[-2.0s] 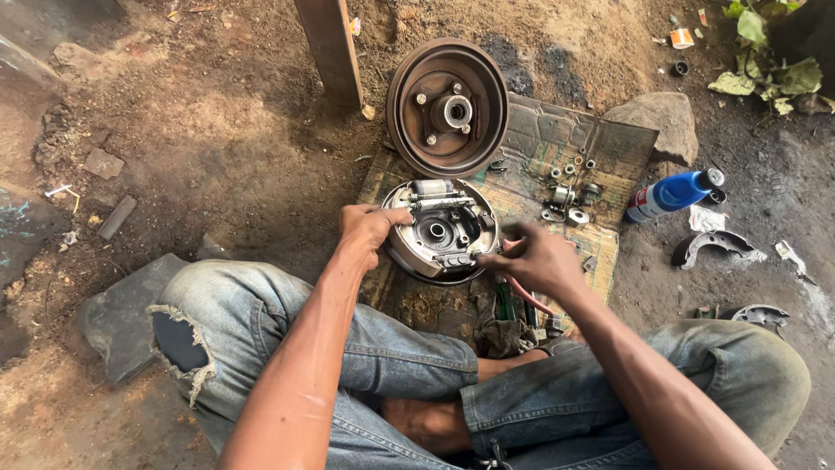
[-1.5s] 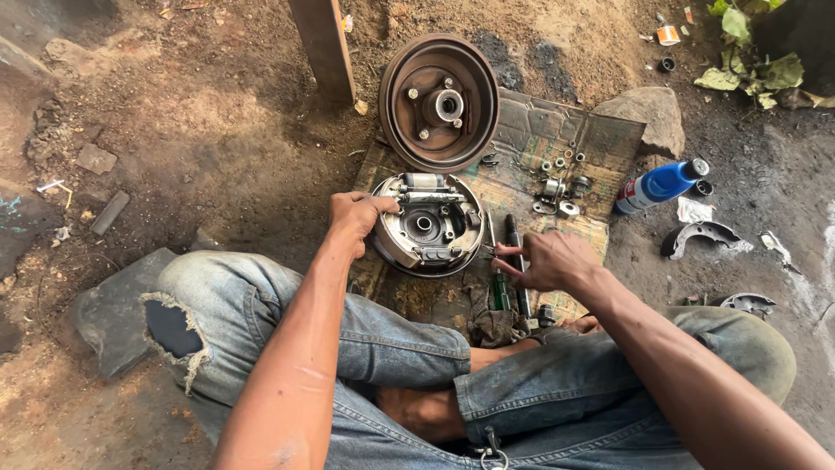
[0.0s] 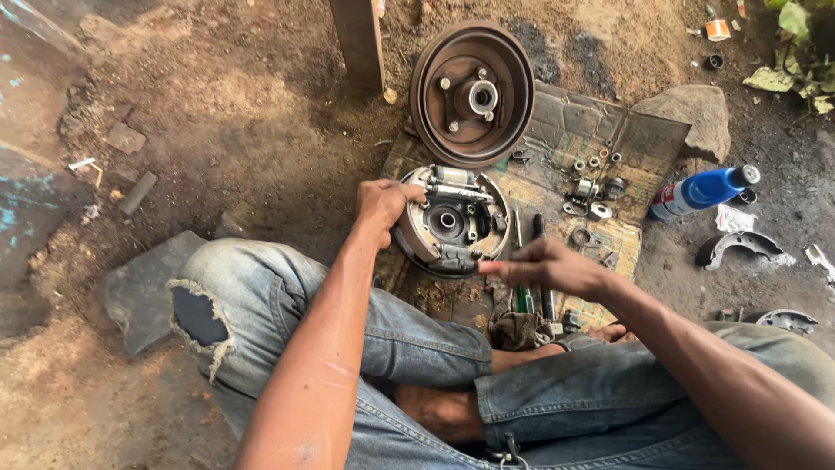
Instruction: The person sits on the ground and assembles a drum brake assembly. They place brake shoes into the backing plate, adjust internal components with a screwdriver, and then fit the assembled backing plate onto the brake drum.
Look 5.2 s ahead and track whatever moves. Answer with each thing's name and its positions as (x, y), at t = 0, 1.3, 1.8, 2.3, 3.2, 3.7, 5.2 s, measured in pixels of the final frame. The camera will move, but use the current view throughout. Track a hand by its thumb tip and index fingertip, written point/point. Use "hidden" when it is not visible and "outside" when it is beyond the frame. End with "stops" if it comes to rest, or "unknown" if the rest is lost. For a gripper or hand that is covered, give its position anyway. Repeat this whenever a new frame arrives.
brake backing plate with shoes: (451, 221) (463, 215) (472, 219) (453, 203) (424, 189) (463, 200) (475, 206)
red-handled pliers: (502, 266) (565, 257) (564, 266) (563, 275) (579, 274) stops
green-handled screwdriver: (521, 278) (521, 278) (521, 278) (521, 278) (541, 213) (531, 231) (531, 231)
cylindrical metal bushing: (586, 188) (586, 188) (586, 188) (586, 188) (586, 188) (590, 188) (567, 242)
left hand: (420, 199)/(415, 194) (438, 202)/(431, 190) (449, 209)/(430, 183) (437, 191)/(429, 170) (417, 169)/(412, 142) (450, 180)/(450, 157) (468, 191)/(455, 179)
right hand: (500, 278)/(492, 281) (565, 225)/(559, 212) (555, 236)/(553, 228) (528, 244)/(529, 229) (541, 195)/(534, 197) (606, 200)/(596, 178) (588, 173)/(579, 163)

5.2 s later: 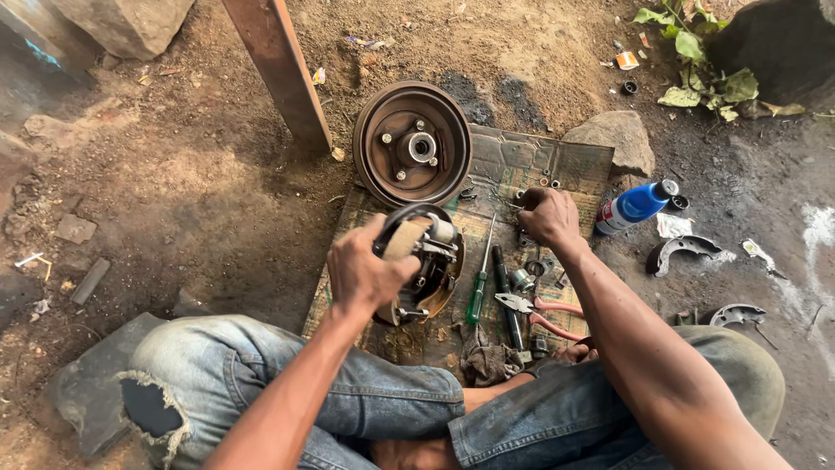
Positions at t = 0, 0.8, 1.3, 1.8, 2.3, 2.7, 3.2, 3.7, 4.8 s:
brake backing plate with shoes: (415, 265) (407, 263) (405, 266) (407, 268) (419, 277) (424, 272) (429, 271) (435, 282) (435, 279)
thin metal hold-down pin: (514, 206) (504, 201) (517, 211) (531, 223) (547, 235) (526, 227) (500, 216) (425, 206) (420, 215)
left hand: (406, 252)/(392, 241) (393, 247)/(385, 234) (392, 254)/(381, 236) (398, 273)/(376, 231) (411, 303)/(400, 219) (414, 290)/(400, 221) (423, 296)/(408, 225) (430, 307)/(414, 247) (427, 304)/(416, 245)
right hand: (528, 213)/(519, 203) (514, 206)/(518, 203) (582, 235)/(568, 222) (570, 258)/(581, 261) (545, 221)/(530, 232) (524, 251)/(512, 242) (502, 223)/(497, 211) (418, 238)/(405, 221) (421, 236)/(412, 224)

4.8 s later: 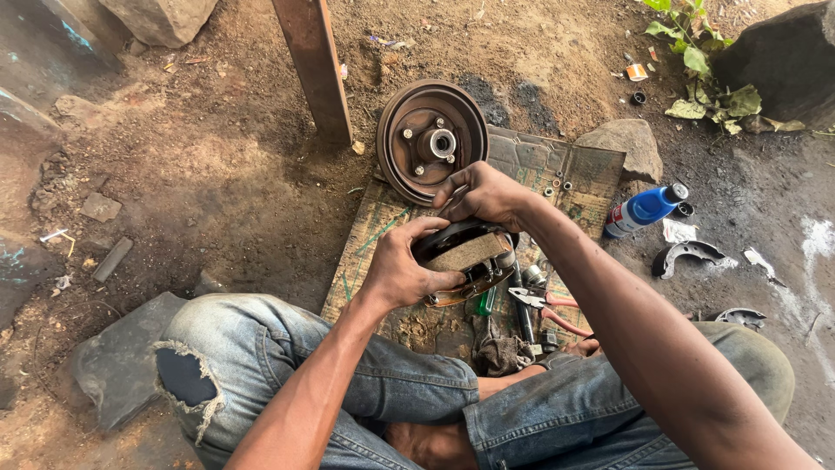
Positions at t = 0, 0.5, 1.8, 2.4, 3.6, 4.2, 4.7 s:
brake backing plate with shoes: (465, 261) (467, 261) (443, 251) (445, 250) (433, 257) (432, 265) (436, 250)
left hand: (459, 283)/(449, 227) (461, 282)/(448, 226) (405, 231)/(403, 217) (407, 229)/(404, 214) (390, 239)/(386, 228) (407, 254)/(394, 265) (411, 252)/(406, 253)
right hand: (450, 220)/(442, 208) (452, 225)/(439, 220) (428, 275)/(424, 233) (428, 263)/(418, 225) (402, 271)/(415, 243) (396, 307)/(413, 263) (423, 298)/(415, 252)

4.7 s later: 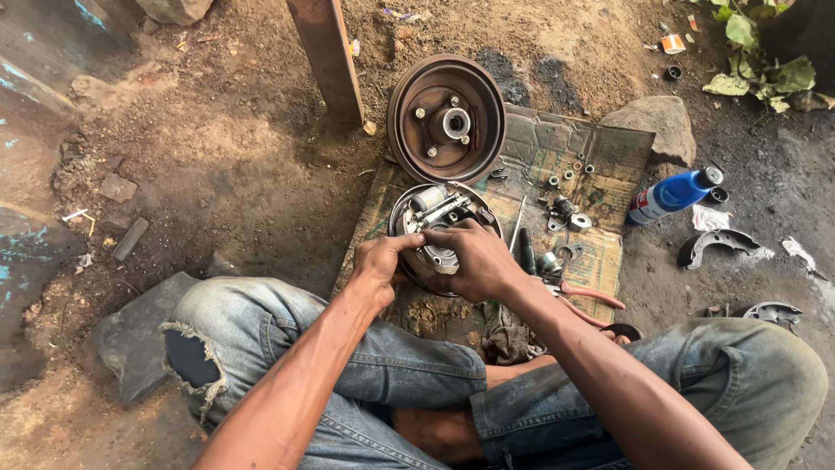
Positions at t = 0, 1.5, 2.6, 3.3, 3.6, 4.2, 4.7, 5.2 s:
brake backing plate with shoes: (444, 238) (458, 224) (464, 219) (465, 220) (455, 231) stops
left hand: (417, 240)/(414, 240) (443, 261)/(435, 247) (443, 236)/(433, 242) (448, 247)/(444, 243) (437, 248)/(431, 237) (443, 250)/(435, 244) (438, 253)/(432, 244) (436, 258)/(431, 246)
right hand: (428, 287)/(422, 239) (454, 265)/(445, 250) (459, 269)/(452, 253) (520, 241)/(521, 228) (554, 264)/(546, 246) (553, 268)/(543, 249) (464, 272)/(464, 264) (449, 279)/(453, 268)

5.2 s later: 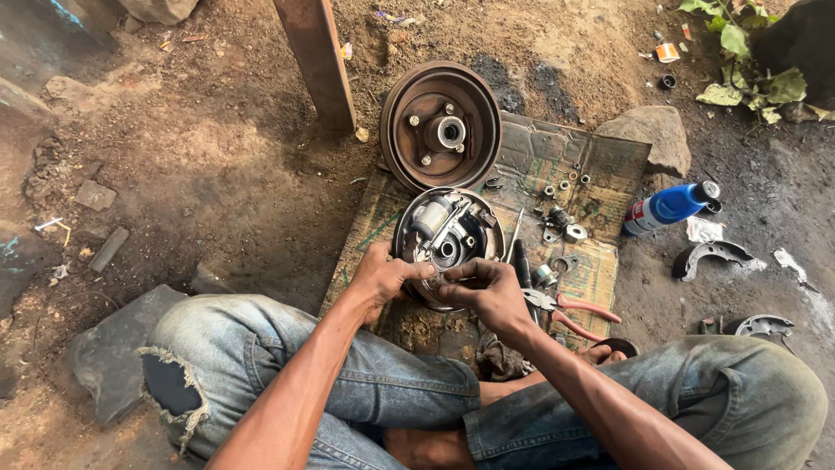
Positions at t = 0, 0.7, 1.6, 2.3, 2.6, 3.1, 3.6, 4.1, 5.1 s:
green-handled screwdriver: (513, 244) (513, 244) (513, 244) (513, 244) (513, 244) (513, 244) (488, 305) (527, 384) (465, 380)
left hand: (430, 271)/(424, 258) (427, 277)/(422, 262) (432, 286)/(425, 262) (425, 281)/(420, 260) (427, 281)/(423, 259) (427, 286)/(422, 271) (424, 290)/(421, 274) (420, 289)/(419, 274) (421, 290)/(414, 272)
right hand: (443, 293)/(448, 281) (440, 289)/(435, 275) (442, 291)/(442, 282) (488, 238)/(473, 254) (486, 238)/(469, 271) (533, 314)/(542, 285) (493, 310)/(516, 290) (581, 322)/(559, 310) (522, 322)/(511, 300)

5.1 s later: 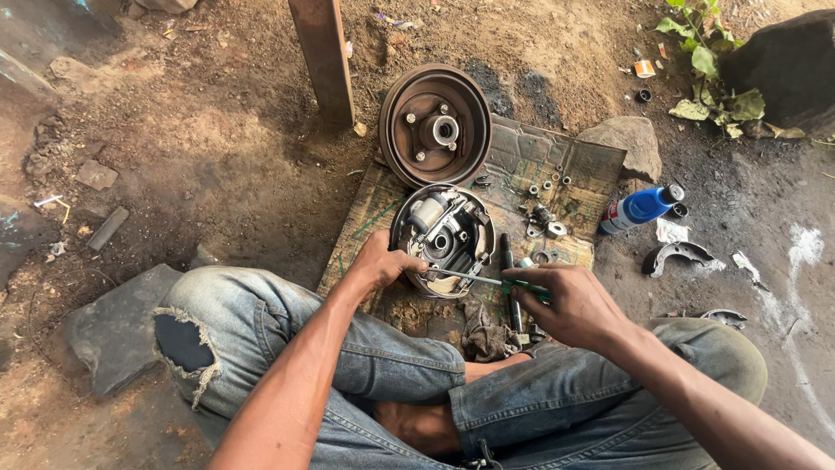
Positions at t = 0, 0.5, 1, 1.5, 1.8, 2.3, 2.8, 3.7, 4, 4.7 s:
green-handled screwdriver: (502, 283) (499, 286) (495, 281) (487, 288) (485, 290) (473, 296) (464, 291) (471, 291) (512, 265) (497, 274)
right hand: (516, 294)/(505, 276) (512, 296)/(504, 275) (504, 288)/(494, 277) (493, 291)/(483, 284) (490, 291)/(484, 286) (476, 299)/(475, 292) (478, 313)/(466, 290) (487, 314)/(461, 280) (524, 284)/(518, 256) (546, 316)/(556, 298)

